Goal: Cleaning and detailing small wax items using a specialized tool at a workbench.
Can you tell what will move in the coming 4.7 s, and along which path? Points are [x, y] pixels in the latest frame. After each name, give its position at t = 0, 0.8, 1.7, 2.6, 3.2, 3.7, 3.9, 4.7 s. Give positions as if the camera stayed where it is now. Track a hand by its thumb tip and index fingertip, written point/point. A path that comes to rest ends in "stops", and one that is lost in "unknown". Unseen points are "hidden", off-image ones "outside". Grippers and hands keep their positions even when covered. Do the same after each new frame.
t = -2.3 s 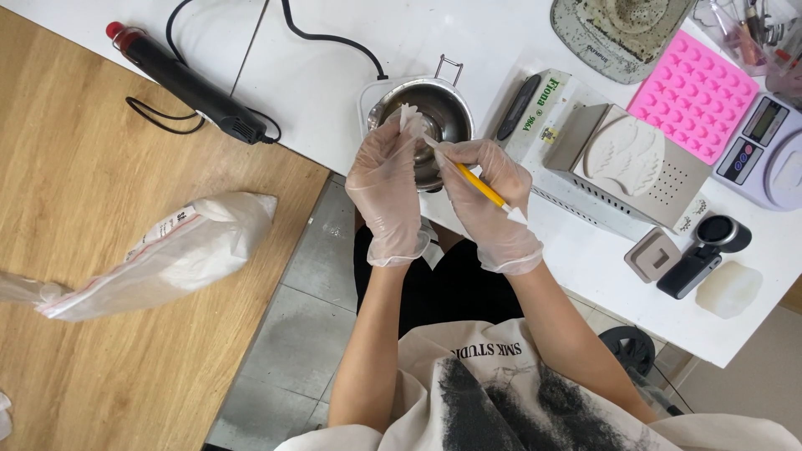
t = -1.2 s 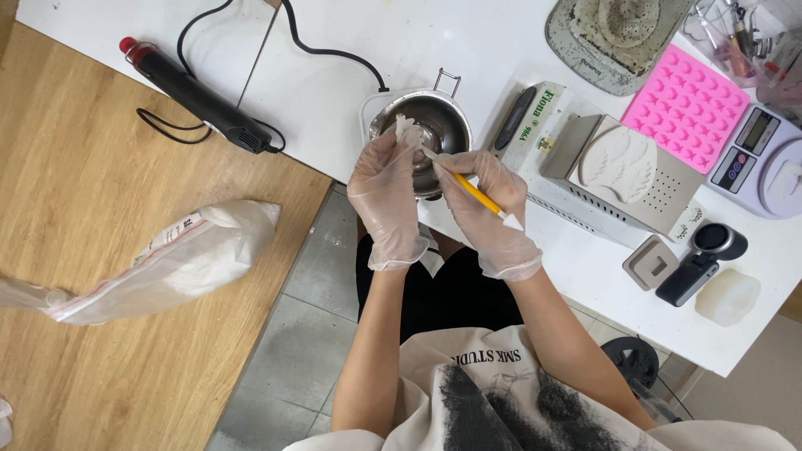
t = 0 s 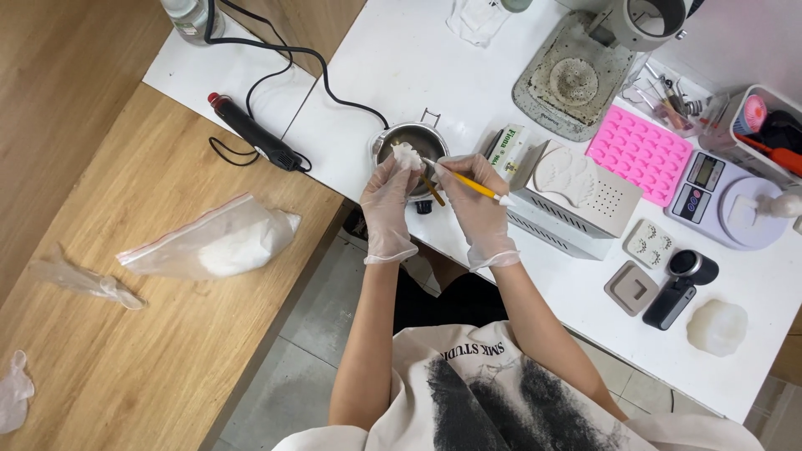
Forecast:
yellow-handled sculpting tool: [469, 183] [471, 183] [475, 181] [477, 181] [472, 182] [479, 177] [473, 184] [501, 163]
right hand: [441, 173]/[447, 172] [440, 172]/[443, 167] [447, 171]/[452, 171] [449, 168]/[450, 166] [441, 172]/[444, 168] [451, 161]/[454, 161] [442, 170]/[445, 168] [482, 146]/[480, 158]

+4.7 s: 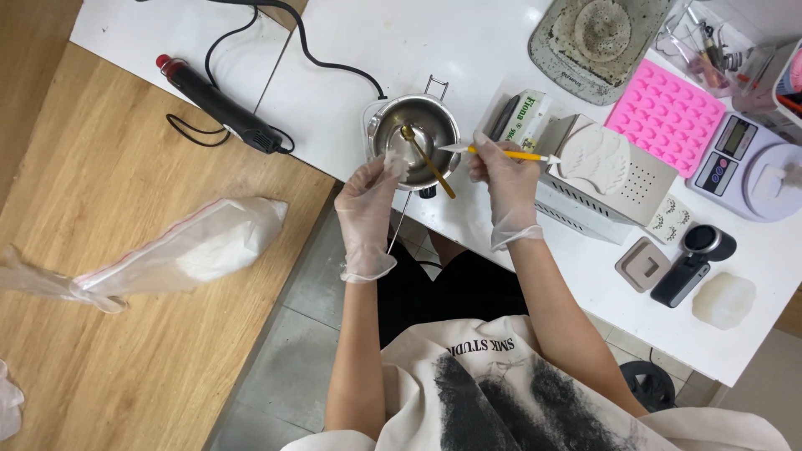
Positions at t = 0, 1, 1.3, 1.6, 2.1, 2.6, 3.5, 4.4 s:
small white wax piece: [396, 164] [408, 197] [409, 194] [406, 192] [405, 189] [400, 189] [408, 209] [408, 189]
yellow-handled sculpting tool: [501, 153] [504, 160] [495, 157] [498, 168] [503, 149] [495, 149] [532, 180] [548, 176]
left hand: [399, 167]/[392, 160] [413, 197]/[410, 193] [415, 197]/[410, 192] [412, 192]/[409, 190] [410, 191]/[405, 186] [406, 193]/[401, 186] [413, 211]/[407, 205] [406, 191]/[404, 180]
right hand: [480, 135]/[479, 148] [473, 147]/[474, 156] [469, 144]/[471, 152] [471, 156]/[473, 163] [479, 126]/[480, 145] [465, 132]/[468, 155] [504, 163]/[508, 169] [524, 155]/[525, 163]

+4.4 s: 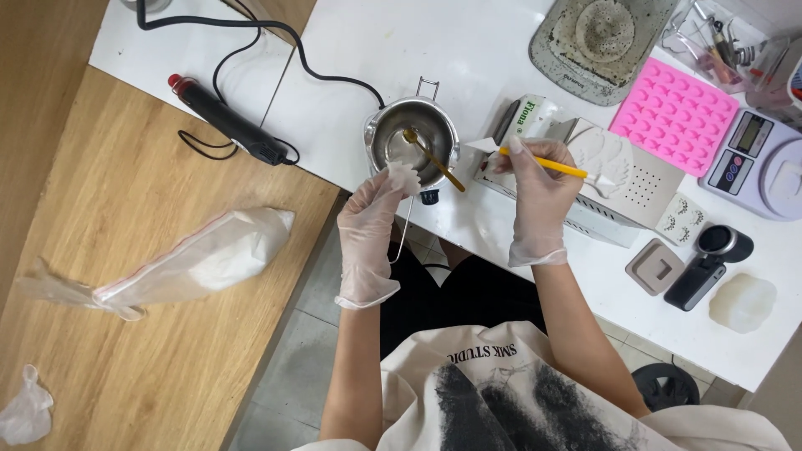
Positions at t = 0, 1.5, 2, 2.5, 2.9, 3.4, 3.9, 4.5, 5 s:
small white wax piece: [402, 179] [439, 163] [437, 161] [421, 152] [421, 149] [418, 146] [419, 145] [413, 149] [414, 153]
yellow-handled sculpting tool: [543, 163] [513, 175] [526, 160] [513, 168] [507, 166] [499, 165] [496, 164] [495, 171] [509, 167]
left hand: [400, 181]/[399, 171] [434, 164]/[432, 152] [434, 167]/[430, 150] [420, 155]/[413, 136] [420, 150]/[409, 135] [416, 148]/[405, 136] [419, 150]/[408, 138] [419, 155]/[403, 127] [424, 161]/[407, 129]
right hand: [518, 141]/[520, 150] [468, 167]/[465, 152] [483, 158]/[481, 145] [473, 163]/[476, 161] [466, 156]/[479, 167] [452, 152]/[467, 173] [452, 149]/[464, 170] [449, 158]/[464, 177] [467, 150]/[480, 170]

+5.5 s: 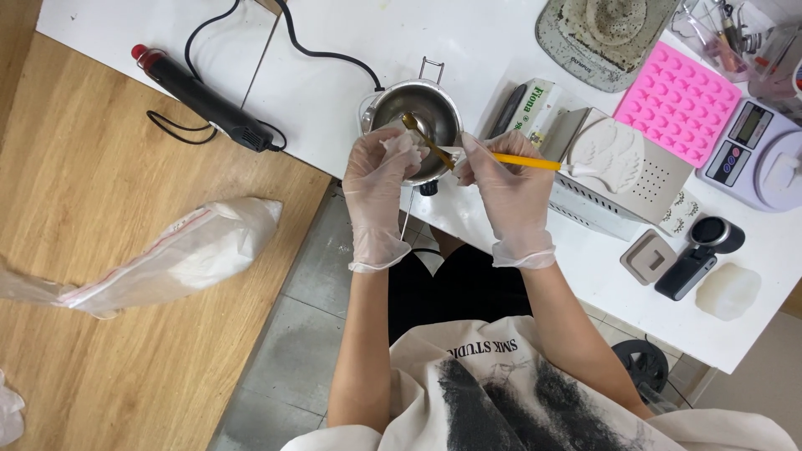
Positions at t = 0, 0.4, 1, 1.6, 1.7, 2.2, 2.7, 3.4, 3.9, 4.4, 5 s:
small white wax piece: [403, 148] [405, 143] [414, 143] [422, 148] [424, 148] [425, 148] [426, 149] [427, 151] [425, 153] stops
yellow-handled sculpting tool: [516, 160] [508, 160] [503, 145] [509, 143] [510, 143] [511, 145] [510, 148] [510, 148] [496, 150] [495, 143] [490, 134]
left hand: [408, 143]/[399, 132] [410, 145]/[392, 123] [419, 151]/[405, 127] [423, 149]/[415, 132] [424, 149]/[416, 131] [427, 149]/[416, 129] [428, 151]/[416, 129] [428, 148]/[417, 131] [421, 154]/[412, 137] stops
right hand: [470, 140]/[481, 161] [461, 142]/[471, 161] [457, 123]/[459, 138] [457, 127]/[462, 134] [458, 128]/[461, 134] [456, 132]/[460, 134] [454, 136]/[455, 136] [455, 136]/[458, 136] [446, 147]/[446, 144] [444, 149]/[450, 147] [439, 136]/[443, 138]

